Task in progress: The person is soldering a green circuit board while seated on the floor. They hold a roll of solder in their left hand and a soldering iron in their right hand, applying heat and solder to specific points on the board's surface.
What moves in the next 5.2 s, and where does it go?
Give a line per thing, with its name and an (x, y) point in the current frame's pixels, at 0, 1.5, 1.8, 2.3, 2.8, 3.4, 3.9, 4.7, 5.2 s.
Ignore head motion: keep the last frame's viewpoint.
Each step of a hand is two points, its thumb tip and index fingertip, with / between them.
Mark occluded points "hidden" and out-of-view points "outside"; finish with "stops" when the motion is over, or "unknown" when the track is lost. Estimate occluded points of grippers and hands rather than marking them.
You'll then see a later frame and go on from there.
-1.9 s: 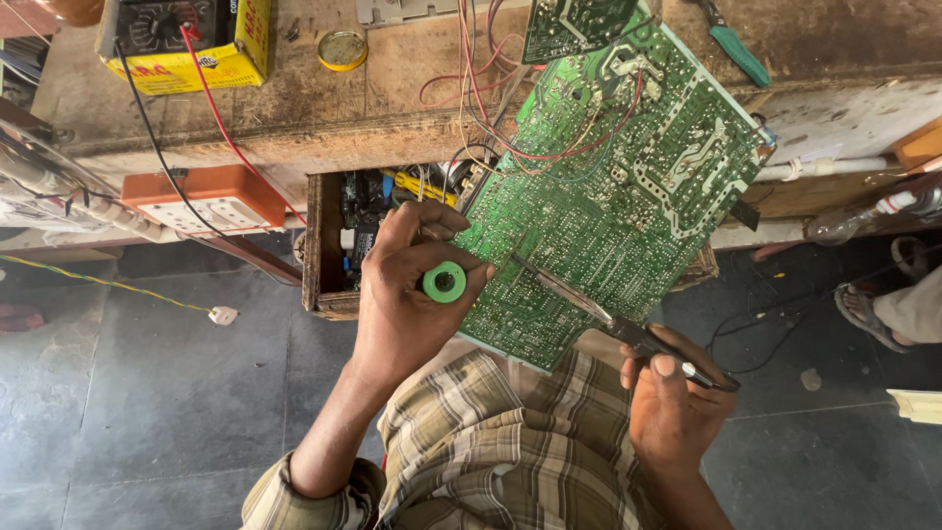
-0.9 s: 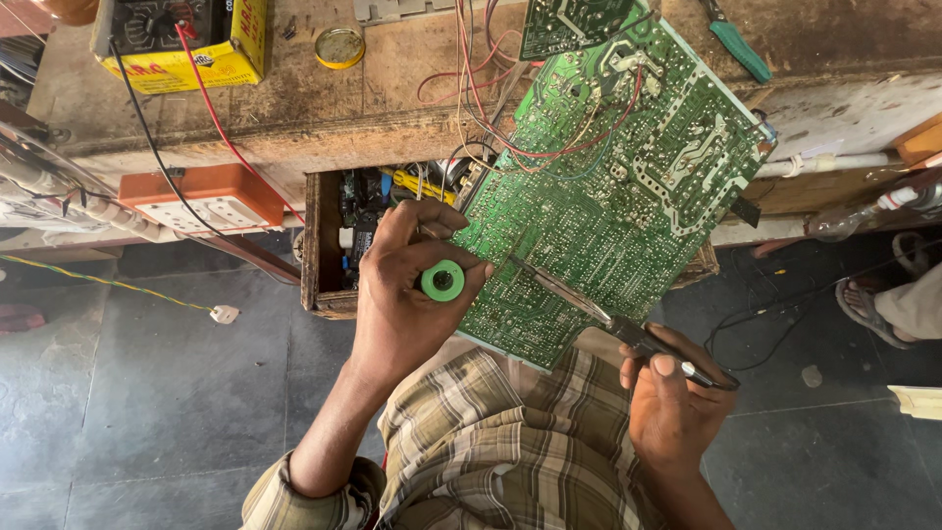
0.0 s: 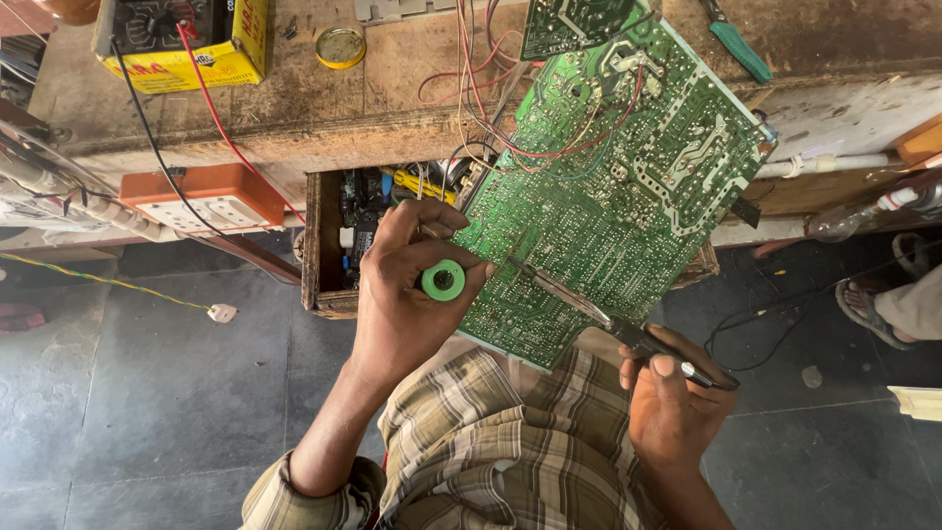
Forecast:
black-handled soldering iron: (621, 328) (617, 326) (625, 324) (874, 229) (875, 191) (648, 322) (632, 321) (631, 321) (636, 328)
right hand: (665, 360)/(657, 334) (661, 358)/(654, 329) (669, 355)/(659, 333) (911, 274)/(892, 250) (908, 223)/(892, 212) (688, 356)/(686, 330) (670, 353)/(666, 326) (671, 348)/(662, 321) (669, 365)/(665, 336)

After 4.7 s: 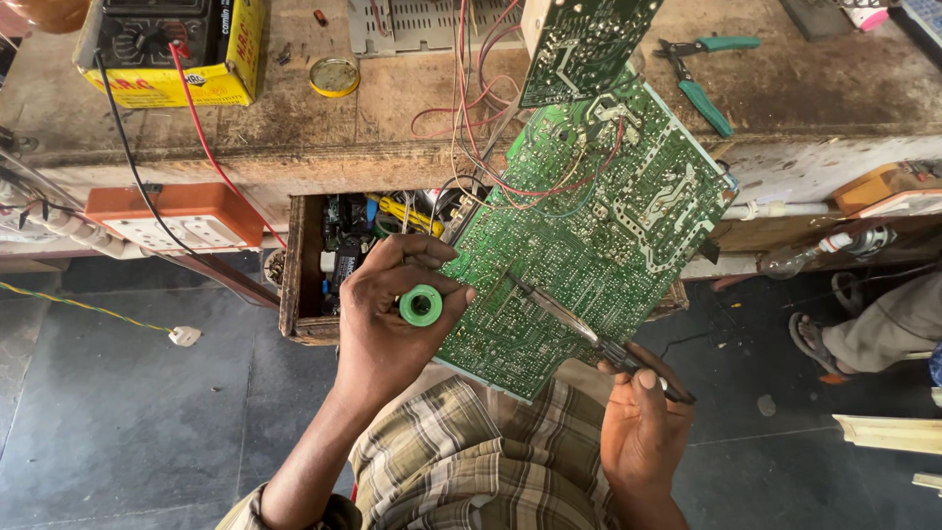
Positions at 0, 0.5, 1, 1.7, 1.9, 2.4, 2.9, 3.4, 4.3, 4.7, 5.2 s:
black-handled soldering iron: (608, 349) (614, 355) (626, 346) (623, 335) (621, 340) (620, 336) stops
right hand: (645, 374)/(636, 349) (645, 391)/(640, 364) (667, 383)/(663, 350) (666, 364)/(657, 337) (660, 371)/(656, 338) (666, 363)/(651, 332) stops

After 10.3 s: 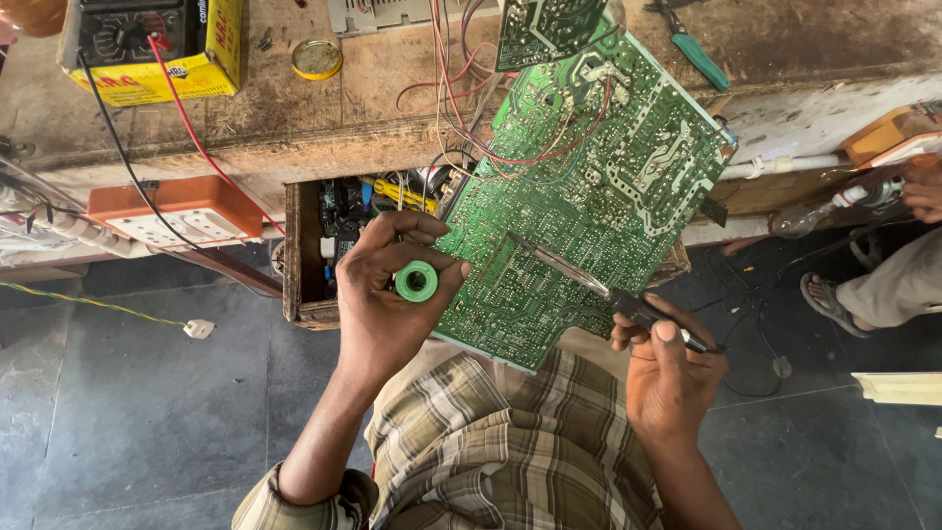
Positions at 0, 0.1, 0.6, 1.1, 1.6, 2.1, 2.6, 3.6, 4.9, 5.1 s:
right hand: (663, 325)/(655, 299) (662, 325)/(654, 299) (663, 324)/(655, 298) (661, 323)/(654, 296) (663, 324)/(654, 296) (661, 323)/(653, 296) (679, 322)/(668, 296) (668, 338)/(658, 310) stops

